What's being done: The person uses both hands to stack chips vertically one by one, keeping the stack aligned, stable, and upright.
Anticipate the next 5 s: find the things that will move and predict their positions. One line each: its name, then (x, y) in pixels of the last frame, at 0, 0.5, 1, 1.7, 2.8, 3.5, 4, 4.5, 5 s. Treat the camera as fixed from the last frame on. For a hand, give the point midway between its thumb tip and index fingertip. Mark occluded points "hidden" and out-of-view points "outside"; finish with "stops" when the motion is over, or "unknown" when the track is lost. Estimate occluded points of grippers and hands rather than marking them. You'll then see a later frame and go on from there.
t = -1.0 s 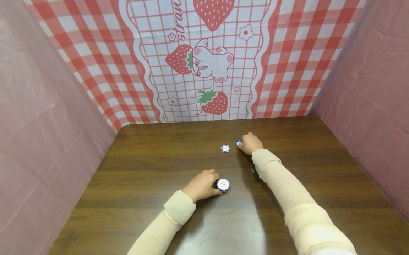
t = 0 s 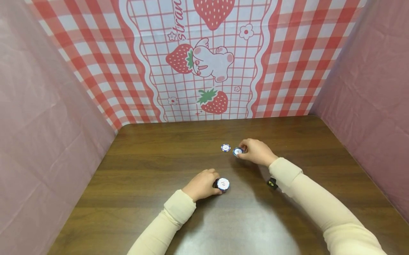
blue poker chip: (238, 152) (232, 167) (227, 180) (223, 183) stops
right hand: (242, 153) (237, 168) (231, 181) (227, 183) (228, 176) (231, 152) (232, 148) stops

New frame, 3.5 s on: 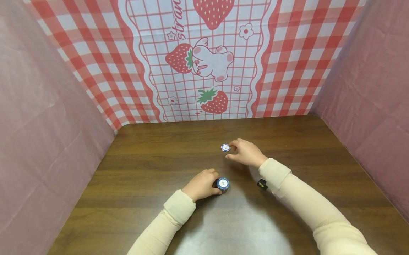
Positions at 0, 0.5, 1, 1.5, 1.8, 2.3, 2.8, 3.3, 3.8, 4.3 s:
purple and white poker chip: (226, 147) (226, 147) (226, 147) (225, 147) (226, 148) (227, 148) (228, 151) (228, 158) (227, 173) (224, 180)
right hand: (231, 151) (232, 148) (230, 149) (230, 148) (230, 149) (233, 150) (233, 151) (233, 160) (232, 174) (229, 182)

